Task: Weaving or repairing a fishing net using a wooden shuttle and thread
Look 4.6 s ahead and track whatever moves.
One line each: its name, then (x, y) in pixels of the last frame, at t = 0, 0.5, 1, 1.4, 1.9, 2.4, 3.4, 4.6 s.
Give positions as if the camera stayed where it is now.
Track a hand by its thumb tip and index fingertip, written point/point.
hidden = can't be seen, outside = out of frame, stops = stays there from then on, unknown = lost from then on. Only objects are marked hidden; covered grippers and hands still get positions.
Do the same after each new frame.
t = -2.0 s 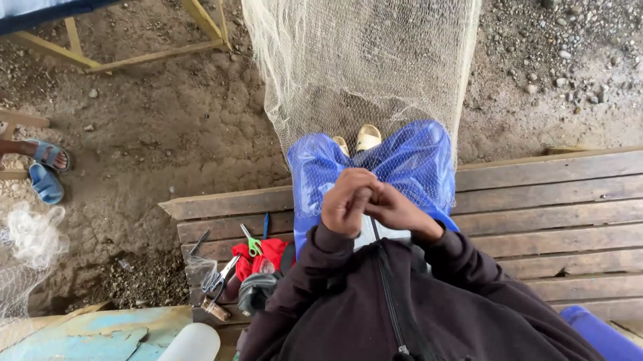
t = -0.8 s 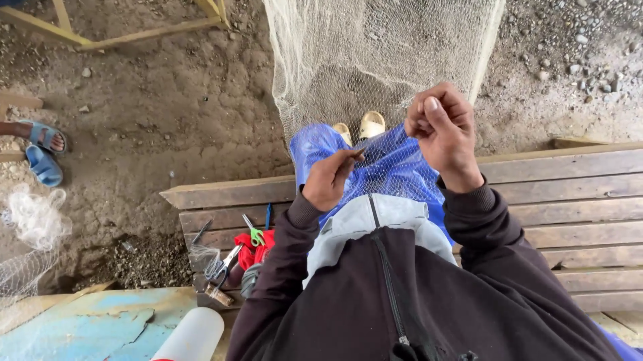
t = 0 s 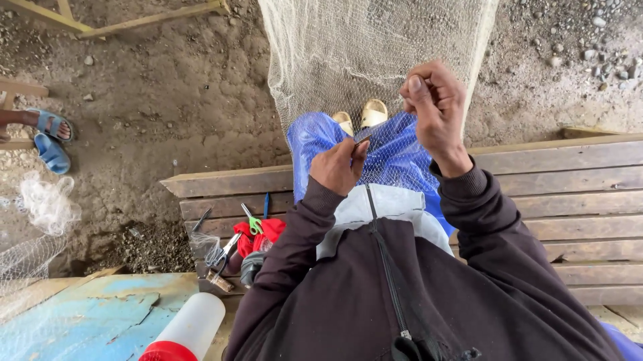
white fishing net: (372, 78) (384, 87) (381, 98) (378, 103) (379, 104) (380, 102) (375, 80) (352, 38)
wooden netting shuttle: (356, 147) (370, 149) (373, 154) (373, 157) (374, 154) (377, 155) (281, 163) (331, 81)
left hand: (366, 147)/(349, 160) (378, 159)/(383, 144) (368, 160)/(383, 153) (370, 165)/(380, 148) (373, 163)/(381, 154) (377, 159)/(387, 163) (265, 159)/(277, 150) (341, 79)/(352, 67)
right hand: (415, 78)/(407, 89) (440, 92)/(431, 102) (461, 89)/(450, 99) (440, 92)/(429, 101) (441, 111)/(430, 121) (439, 103)/(429, 113) (470, 101)/(462, 111) (377, 61)/(369, 58)

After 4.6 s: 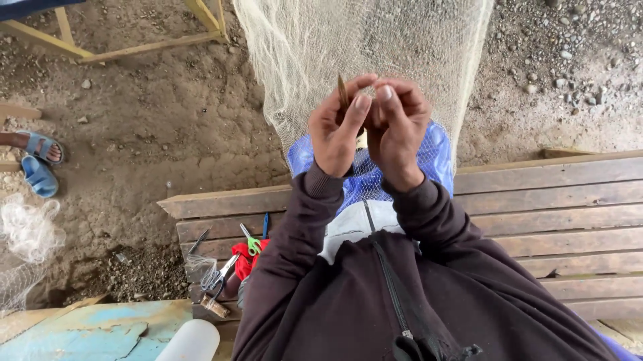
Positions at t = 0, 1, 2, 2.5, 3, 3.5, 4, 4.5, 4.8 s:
white fishing net: (364, 65) (388, 81) (408, 91) (409, 88) (405, 90) (387, 92) (383, 76) (392, 64) (394, 60)
wooden netting shuttle: (345, 102) (334, 123) (329, 108) (337, 92) (328, 98) (348, 100) (420, 64) (371, 95) (370, 92)
left hand: (353, 101)/(364, 90) (357, 118)/(361, 124) (360, 98)/(359, 100) (356, 91)/(357, 98) (347, 93)/(349, 100) (376, 90)/(377, 94) (449, 39)/(458, 26) (402, 82)/(408, 78) (399, 82)/(404, 80)
right hand: (385, 85)/(378, 82) (395, 91)/(391, 109) (365, 107)/(353, 109) (383, 105)/(375, 107) (364, 108)/(356, 112) (409, 66)/(403, 69) (506, 54)/(498, 63) (469, 43)/(463, 48) (448, 58)/(405, 34)

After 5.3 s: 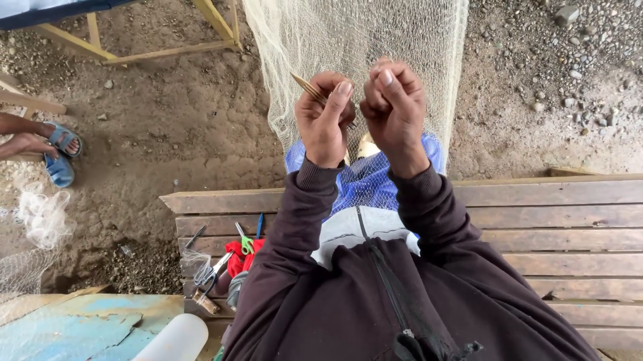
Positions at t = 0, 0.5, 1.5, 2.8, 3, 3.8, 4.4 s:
white fishing net: (360, 70) (360, 69) (361, 79) (365, 80) (365, 81) (354, 89) (360, 86)
wooden netting shuttle: (320, 97) (338, 105) (343, 122) (340, 119) (342, 122) (380, 99) (369, 114)
left hand: (346, 86)/(348, 89) (374, 88)/(376, 84) (371, 103)/(374, 98) (369, 108)/(369, 108) (371, 107)/(371, 108) (389, 74)/(421, 67) (401, 97)/(403, 94)
right hand: (384, 74)/(379, 81) (389, 82)/(382, 81) (388, 90)/(377, 89) (387, 103)/(382, 101) (386, 107)/(381, 104) (480, 90)/(484, 84) (432, 79)/(451, 86)

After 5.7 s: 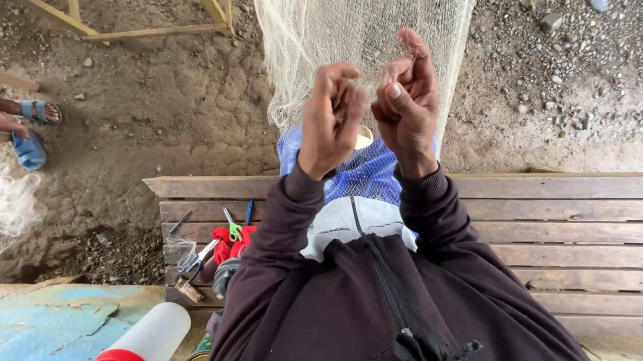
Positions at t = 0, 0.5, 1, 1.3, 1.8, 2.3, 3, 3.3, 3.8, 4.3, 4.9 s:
white fishing net: (364, 72) (367, 66) (375, 63) (374, 63) (373, 63) (377, 61) (377, 62) (376, 63) (377, 64) (379, 45) (366, 79)
wooden netting shuttle: (342, 98) (341, 90) (364, 82) (364, 83) (363, 84) (360, 81) (361, 82) (356, 82) (359, 84) (386, 78) (362, 103)
left hand: (362, 92)/(358, 81) (349, 86)/(361, 79) (365, 83)/(371, 77) (364, 85)/(371, 76) (359, 85)/(369, 73) (365, 83)/(371, 80) (359, 83)/(365, 79) (354, 81)/(362, 78) (359, 84)/(367, 82) (392, 91)/(396, 59) (390, 180)/(393, 167)
right hand: (387, 84)/(407, 32) (402, 81)/(426, 38) (401, 78)/(417, 36) (398, 82)/(419, 34) (397, 81)/(420, 36) (397, 82)/(416, 34) (396, 82)/(417, 37) (393, 83)/(416, 41) (392, 85)/(414, 38) (387, 88)/(414, 37) (393, 68)/(402, 35)

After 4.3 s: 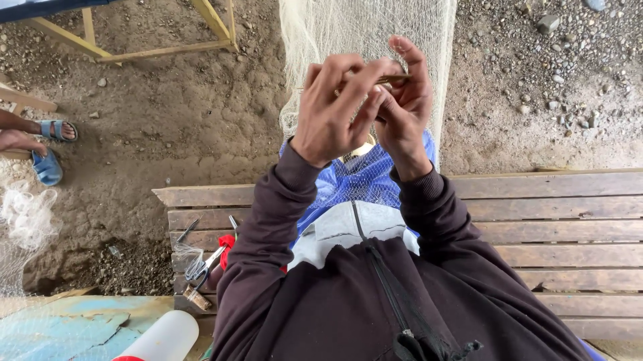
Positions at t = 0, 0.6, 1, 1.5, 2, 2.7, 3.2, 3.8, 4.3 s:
white fishing net: (366, 50) (356, 83) (359, 75) (355, 85) (363, 86) (359, 84) (363, 72) (355, 86) (355, 85)
wooden netting shuttle: (374, 80) (353, 105) (341, 120) (348, 152) (369, 171) (362, 177) (322, 100) (362, 184) (352, 197)
left hand: (381, 93)/(382, 62) (379, 175)/(381, 163) (373, 109)/(359, 77) (374, 139)/(379, 141) (382, 158)/(388, 156) (381, 177)/(380, 166) (349, 77)/(352, 69) (387, 155)/(387, 149) (381, 176)/(385, 173)
right hand: (376, 90)/(399, 42) (381, 71)/(388, 40) (378, 74)/(384, 46) (379, 73)/(381, 54) (388, 66)/(398, 54) (385, 71)/(392, 71) (380, 69)/(385, 63) (370, 72)/(369, 69) (384, 104)/(382, 103)

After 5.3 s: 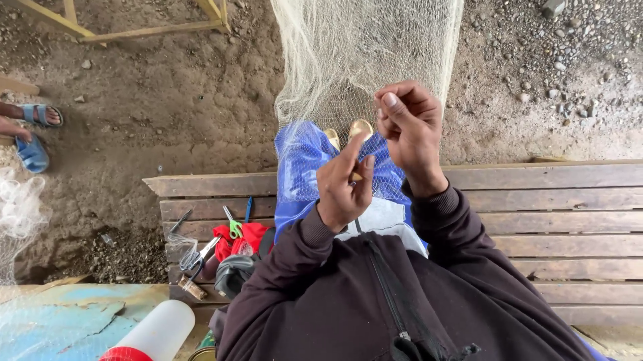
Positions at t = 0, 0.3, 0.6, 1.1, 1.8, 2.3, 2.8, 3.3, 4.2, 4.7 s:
white fishing net: (362, 78) (356, 80) (351, 82) (355, 78) (360, 75) (380, 42) (381, 41) (377, 49) (398, 37) (405, 30)
wooden netting shuttle: (354, 176) (372, 198) (373, 198) (367, 195) (339, 129) (374, 69) (373, 71) (374, 75) (405, 70) (372, 47)
left hand: (367, 157)/(366, 121) (379, 170)/(389, 154) (385, 182)/(402, 167) (377, 181)/(398, 166) (357, 129)/(355, 109) (391, 68)/(385, 64) (389, 70)/(387, 66) (384, 78)/(384, 69) (418, 70)/(422, 55) (381, 40)/(377, 38)
right hand: (390, 94)/(382, 93) (406, 80)/(401, 86) (408, 72)/(402, 76) (408, 61)/(406, 66) (412, 49)/(411, 57) (423, 63)/(417, 73) (420, 65)/(413, 76) (415, 69)/(413, 79) (405, 68)/(401, 92) (365, 53)/(372, 75)

